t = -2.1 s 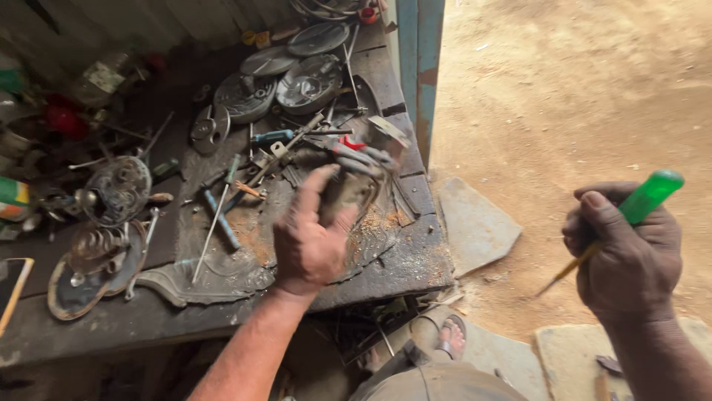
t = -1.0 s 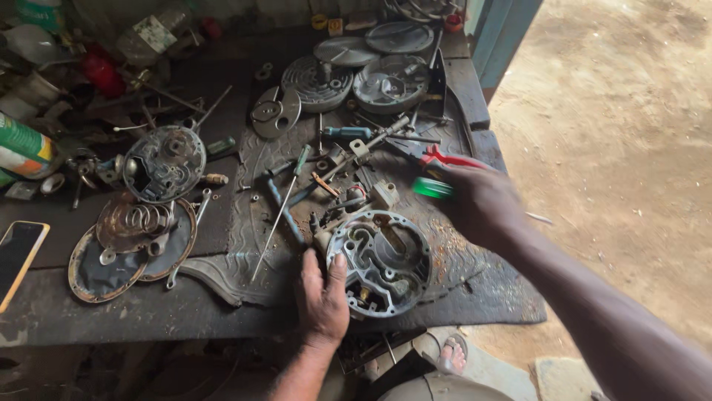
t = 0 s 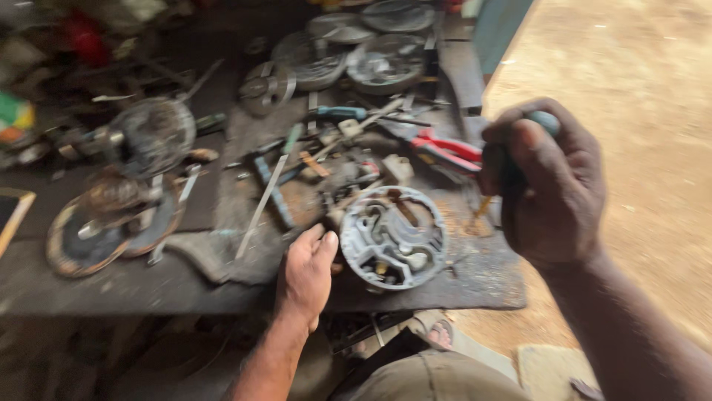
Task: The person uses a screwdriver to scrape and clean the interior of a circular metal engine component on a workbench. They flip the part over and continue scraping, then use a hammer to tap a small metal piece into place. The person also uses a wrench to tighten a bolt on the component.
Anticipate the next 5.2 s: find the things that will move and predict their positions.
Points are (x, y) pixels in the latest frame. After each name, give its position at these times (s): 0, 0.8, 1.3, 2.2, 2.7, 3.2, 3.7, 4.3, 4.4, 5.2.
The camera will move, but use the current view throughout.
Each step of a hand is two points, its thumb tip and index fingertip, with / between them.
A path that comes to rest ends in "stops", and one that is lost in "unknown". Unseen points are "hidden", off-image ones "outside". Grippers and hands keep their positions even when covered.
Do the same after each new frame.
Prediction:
green screwdriver with yellow shaft: (515, 162) (534, 191) (447, 180) (433, 190) (415, 178) (422, 171) (436, 166) (425, 171) (429, 167) (418, 168)
left hand: (333, 235)/(324, 224) (339, 193)/(338, 168) (423, 219)/(429, 204) (427, 221)/(433, 207) (426, 219)/(423, 214) (433, 218)/(412, 214) (430, 220)/(429, 210) (432, 223)/(420, 210) (430, 224)/(419, 212) (438, 221)/(420, 212)
right hand: (539, 130)/(505, 139) (608, 153)/(537, 177) (490, 121)/(451, 149) (456, 137)/(431, 136) (423, 121)/(411, 136) (400, 204)/(404, 156) (421, 209)/(412, 186) (406, 209)/(408, 181) (405, 205)/(409, 185) (406, 202)/(417, 187)

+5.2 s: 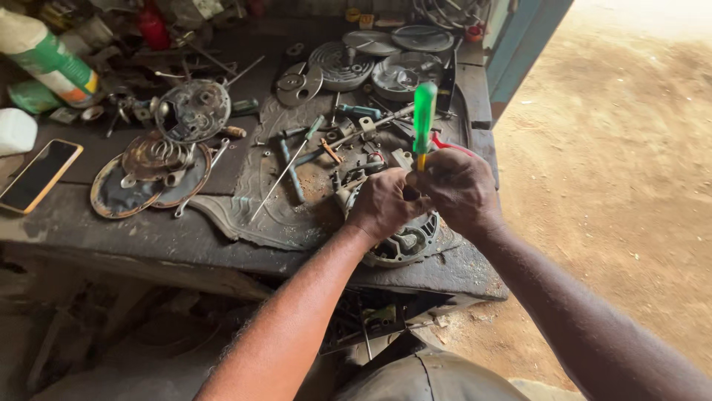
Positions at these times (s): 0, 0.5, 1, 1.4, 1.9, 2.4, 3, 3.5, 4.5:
green screwdriver with yellow shaft: (422, 150) (433, 146) (546, 173) (503, 209) (485, 200) (505, 193) (492, 219) (487, 291) (459, 275)
left hand: (434, 203)/(419, 194) (421, 219)/(421, 209) (409, 185)/(405, 186) (364, 181)/(374, 178) (385, 191)/(394, 190) (386, 184)/(392, 184) (388, 185)/(389, 187) (380, 179)/(388, 179) (376, 188)/(387, 183)
right hand: (408, 179)/(419, 168) (429, 174)/(427, 156) (523, 188)/(521, 186) (496, 208)/(514, 192) (481, 196)/(496, 192) (478, 198)/(499, 181) (461, 224)/(479, 216) (468, 282)/(478, 283) (424, 249)/(424, 242)

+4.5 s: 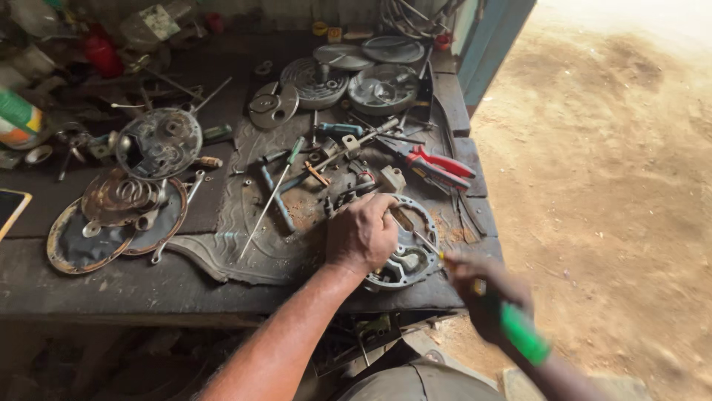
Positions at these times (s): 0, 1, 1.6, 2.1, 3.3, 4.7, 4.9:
round metal engine housing: (392, 241) (394, 239) (398, 241) (404, 241) (406, 240) (406, 235) (399, 239)
green screwdriver with yellow shaft: (484, 295) (513, 215) (525, 216) (382, 143) (411, 155) (555, 253) (554, 266)
left hand: (385, 209)/(395, 203) (327, 152)/(342, 148) (392, 188)/(387, 163) (374, 197)/(347, 170) (389, 231)/(359, 190) (370, 210)/(335, 184) (362, 205)/(344, 191)
right hand: (446, 271)/(442, 262) (499, 212)/(498, 208) (518, 207)/(514, 201) (370, 98)/(356, 105) (382, 175)/(397, 150) (525, 247)/(535, 244) (518, 258)/(529, 259)

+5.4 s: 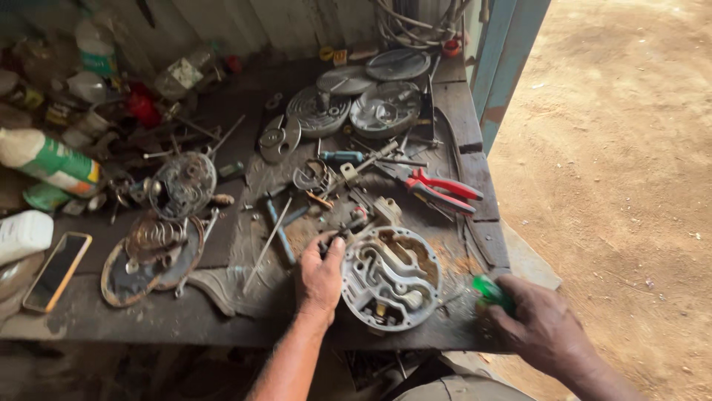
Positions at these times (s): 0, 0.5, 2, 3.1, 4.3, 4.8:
round metal engine housing: (389, 276) (382, 280) (358, 274) (276, 239) (308, 251) (313, 252)
green screwdriver with yellow shaft: (506, 303) (499, 315) (504, 310) (483, 313) stops
left hand: (337, 240)/(340, 234) (329, 205)/(332, 203) (398, 333)/(390, 269) (238, 257)/(294, 224) (287, 208)/(313, 220) (300, 213)/(305, 225)
right hand: (483, 303)/(488, 284) (465, 301)/(478, 292) (475, 308)/(482, 289) (439, 297)/(458, 285) (442, 290)/(458, 285) (443, 292)/(460, 286)

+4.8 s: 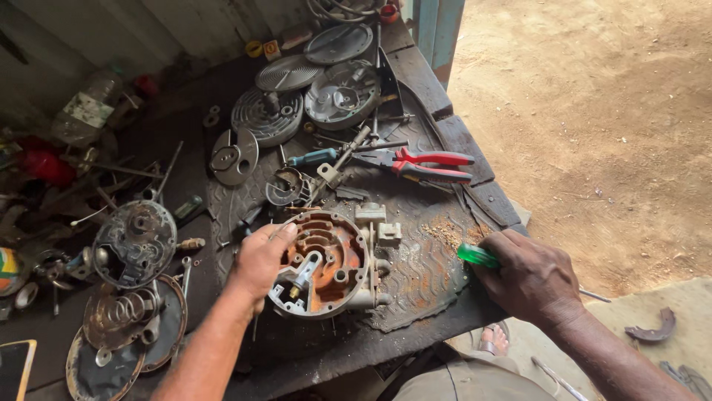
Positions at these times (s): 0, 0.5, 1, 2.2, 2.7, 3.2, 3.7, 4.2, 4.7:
round metal engine housing: (318, 264) (318, 285) (312, 281) (316, 291) (308, 293) (307, 292) (308, 293) (313, 291) (312, 289)
green screwdriver with yellow shaft: (517, 270) (507, 256) (414, 233) stops
red-handled pliers: (417, 163) (417, 163) (417, 163) (440, 259) (417, 287) (406, 278) (443, 277) (438, 281) (410, 280)
left hand: (291, 226)/(299, 238) (299, 259)/(282, 242) (383, 334)/(350, 237) (389, 317)/(335, 254) (379, 323)/(331, 256) (378, 319)/(331, 259) (378, 323)/(334, 255) (381, 325)/(337, 252) (383, 317)/(336, 256)
right hand: (471, 263)/(486, 252) (465, 255)/(476, 233) (418, 213)/(408, 191) (448, 308)/(445, 289) (431, 346)/(425, 315) (428, 342)/(429, 318) (436, 321)/(435, 301) (443, 338)/(433, 304) (415, 342)/(406, 300)

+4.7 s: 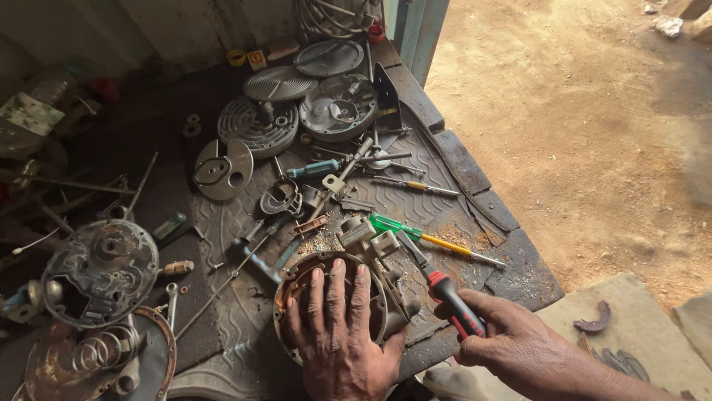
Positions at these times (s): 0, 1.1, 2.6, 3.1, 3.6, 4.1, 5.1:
round metal engine housing: (332, 306) (333, 304) (340, 310) (338, 313) (345, 307) (331, 311) (313, 315)
red-handled pliers: (442, 285) (438, 283) (444, 284) (448, 289) (499, 269) (467, 220) (456, 205)
left hand: (410, 329)/(359, 267) (405, 329)/(359, 264) (411, 329)/(364, 267) (410, 319)/(363, 263) (411, 331)/(371, 271) (418, 335)/(364, 268) (189, 274)/(170, 269)
right hand: (453, 351)/(431, 309) (457, 354)/(442, 299) (444, 347)/(455, 320) (465, 348)/(450, 296) (490, 320)/(488, 283) (481, 249)/(473, 201) (466, 226)/(465, 200)

